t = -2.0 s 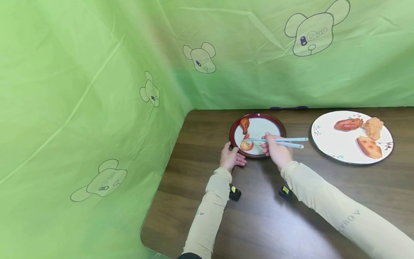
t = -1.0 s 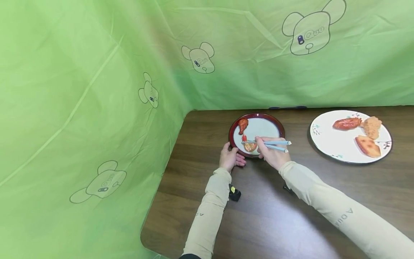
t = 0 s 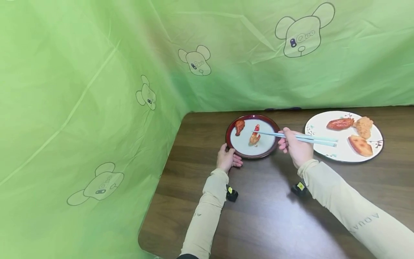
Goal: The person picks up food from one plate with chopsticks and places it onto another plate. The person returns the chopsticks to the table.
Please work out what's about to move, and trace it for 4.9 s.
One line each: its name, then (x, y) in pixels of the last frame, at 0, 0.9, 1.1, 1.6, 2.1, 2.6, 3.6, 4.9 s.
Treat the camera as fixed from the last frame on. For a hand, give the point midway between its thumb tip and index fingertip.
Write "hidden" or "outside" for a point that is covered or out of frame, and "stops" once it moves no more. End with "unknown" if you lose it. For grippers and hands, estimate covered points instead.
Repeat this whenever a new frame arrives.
pair of light blue chopsticks: (296, 137) (373, 136) (377, 137) (371, 137) (367, 136) (360, 141) (350, 132) (268, 132)
shrimp with red tail: (255, 137) (317, 128) (321, 130) (320, 133) (318, 129) stops
right hand: (286, 129) (369, 125) (375, 127) (369, 128) (368, 126) (351, 137) (342, 123) (264, 125)

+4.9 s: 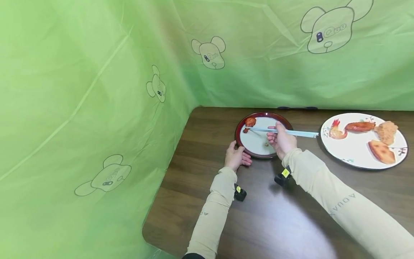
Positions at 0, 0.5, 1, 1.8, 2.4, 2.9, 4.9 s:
pair of light blue chopsticks: (281, 132) (273, 129) (277, 130) (298, 132) (306, 134) (312, 136) (412, 160)
red-brown chicken drumstick: (250, 124) (249, 123) (247, 126) (251, 131) (258, 129) (262, 129) (358, 138)
right hand: (279, 124) (266, 124) (270, 126) (290, 128) (299, 129) (303, 130) outside

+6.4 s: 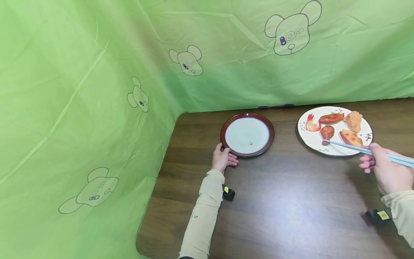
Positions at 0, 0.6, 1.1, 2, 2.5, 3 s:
pair of light blue chopsticks: (370, 152) (371, 151) (364, 155) (304, 191) (298, 192) hidden
right hand: (376, 146) (383, 145) (360, 149) (299, 187) (301, 190) unknown

